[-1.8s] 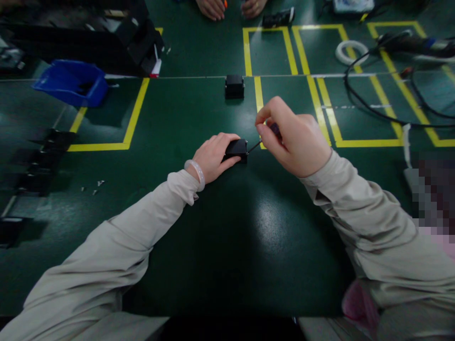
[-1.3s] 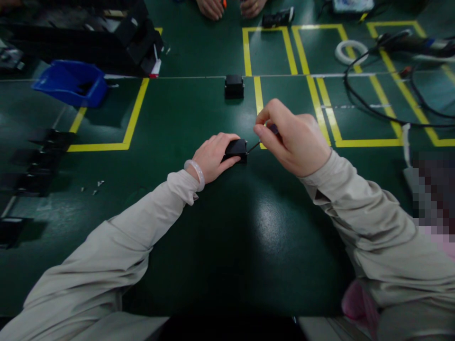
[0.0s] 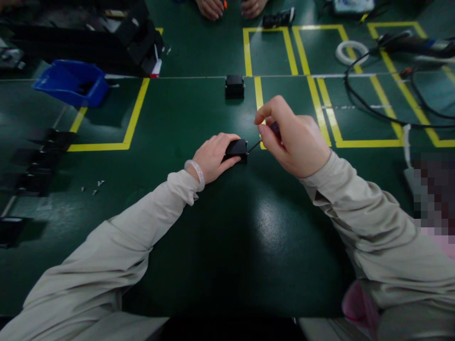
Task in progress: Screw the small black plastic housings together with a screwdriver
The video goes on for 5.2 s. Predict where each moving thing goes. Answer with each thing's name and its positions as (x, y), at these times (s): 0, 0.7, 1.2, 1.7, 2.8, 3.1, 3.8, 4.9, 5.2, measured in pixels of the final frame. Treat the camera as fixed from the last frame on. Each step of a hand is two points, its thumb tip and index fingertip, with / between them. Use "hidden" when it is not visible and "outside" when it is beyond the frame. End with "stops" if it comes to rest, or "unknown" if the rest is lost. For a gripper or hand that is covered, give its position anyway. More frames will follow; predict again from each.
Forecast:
small dark-handled screwdriver: (267, 134) (268, 135) (267, 135) (268, 135) (267, 136) (267, 136) (259, 140) (265, 134) (266, 133)
right hand: (262, 127)/(256, 125) (258, 128)/(258, 128) (255, 130)/(257, 129) (256, 130)/(257, 127) (255, 130)/(257, 130) (254, 130)/(257, 130) (246, 138)/(247, 135) (257, 125)/(259, 124) (263, 126)/(256, 118)

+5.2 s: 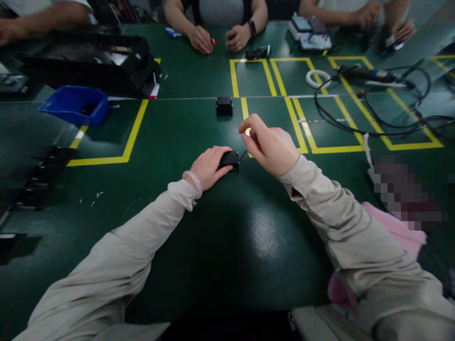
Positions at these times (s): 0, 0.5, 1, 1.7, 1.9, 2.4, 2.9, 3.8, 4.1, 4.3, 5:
right hand: (247, 139)/(242, 133) (247, 141)/(242, 137) (244, 144)/(243, 141) (242, 144)/(244, 144) (243, 144)/(244, 144) (245, 143)/(244, 142) (245, 142)/(244, 141) stops

